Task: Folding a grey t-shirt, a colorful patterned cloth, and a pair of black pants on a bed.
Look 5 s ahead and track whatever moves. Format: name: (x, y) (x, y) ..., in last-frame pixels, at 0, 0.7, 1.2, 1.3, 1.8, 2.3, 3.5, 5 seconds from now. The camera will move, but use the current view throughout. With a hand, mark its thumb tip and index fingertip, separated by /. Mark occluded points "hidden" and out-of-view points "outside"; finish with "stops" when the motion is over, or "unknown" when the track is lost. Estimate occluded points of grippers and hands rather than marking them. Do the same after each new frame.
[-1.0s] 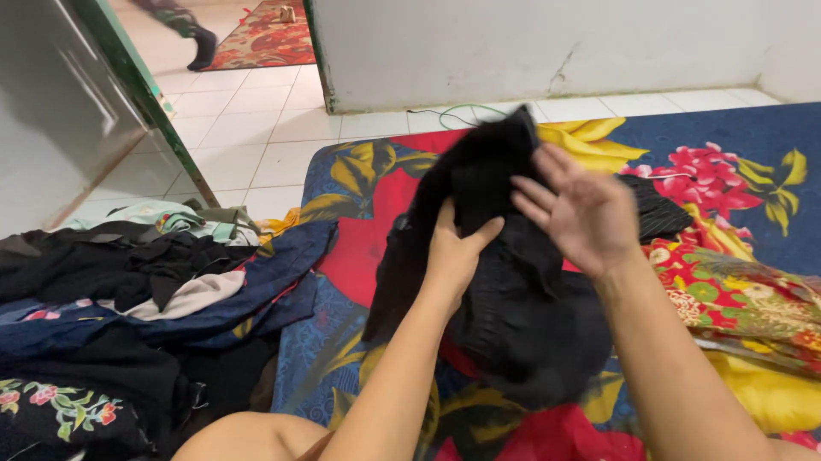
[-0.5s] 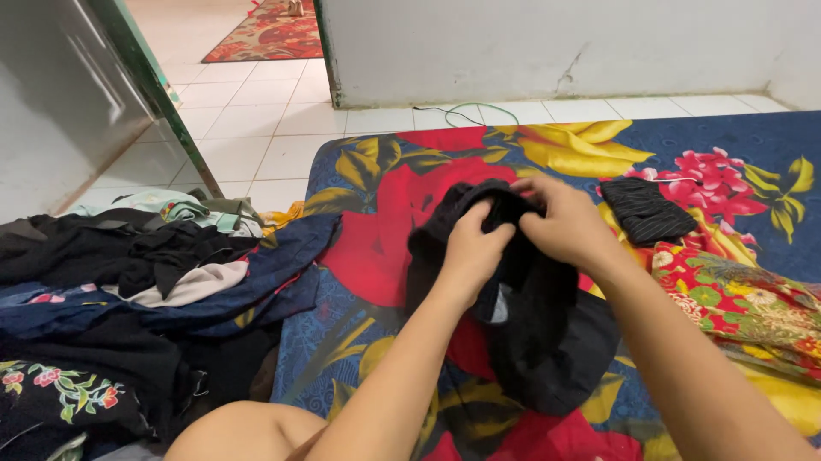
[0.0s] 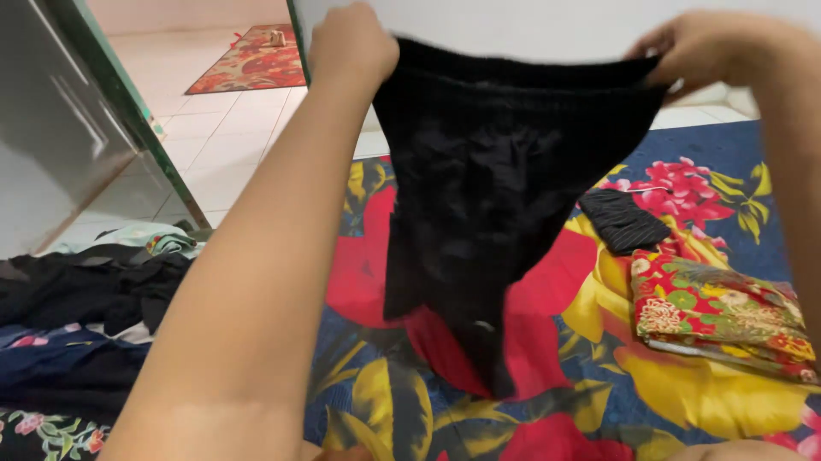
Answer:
black shorts: (481, 186) (517, 164) (660, 101) (607, 134) (473, 289) (456, 302) (466, 298) (467, 295)
right hand: (652, 76)/(628, 66) (706, 67)/(692, 61) unknown

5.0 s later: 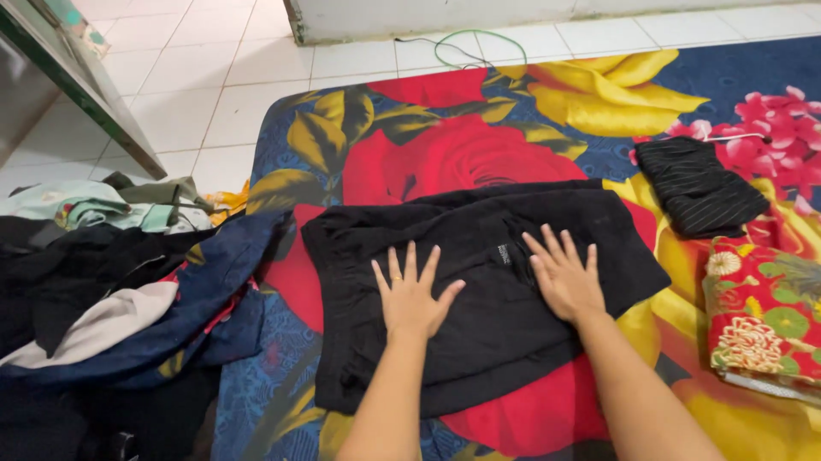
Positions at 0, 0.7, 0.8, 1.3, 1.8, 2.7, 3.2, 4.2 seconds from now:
black shorts: (481, 288) (468, 285) (466, 289) (412, 298) (412, 292) (412, 292) (412, 292) (473, 266)
left hand: (460, 286)/(433, 247) (423, 297)/(391, 258) (411, 294)/(388, 262) (323, 257)/(324, 245) (401, 293)/(388, 257) (379, 235)/(358, 203) (377, 290)/(355, 258) (460, 272)/(449, 258)
right hand: (534, 263)/(530, 234) (596, 268)/(618, 267) (592, 256)/(594, 245) (354, 365)/(340, 326) (404, 302)/(397, 268) (427, 232)/(434, 203) (435, 296)/(443, 262) (534, 300)/(493, 256)

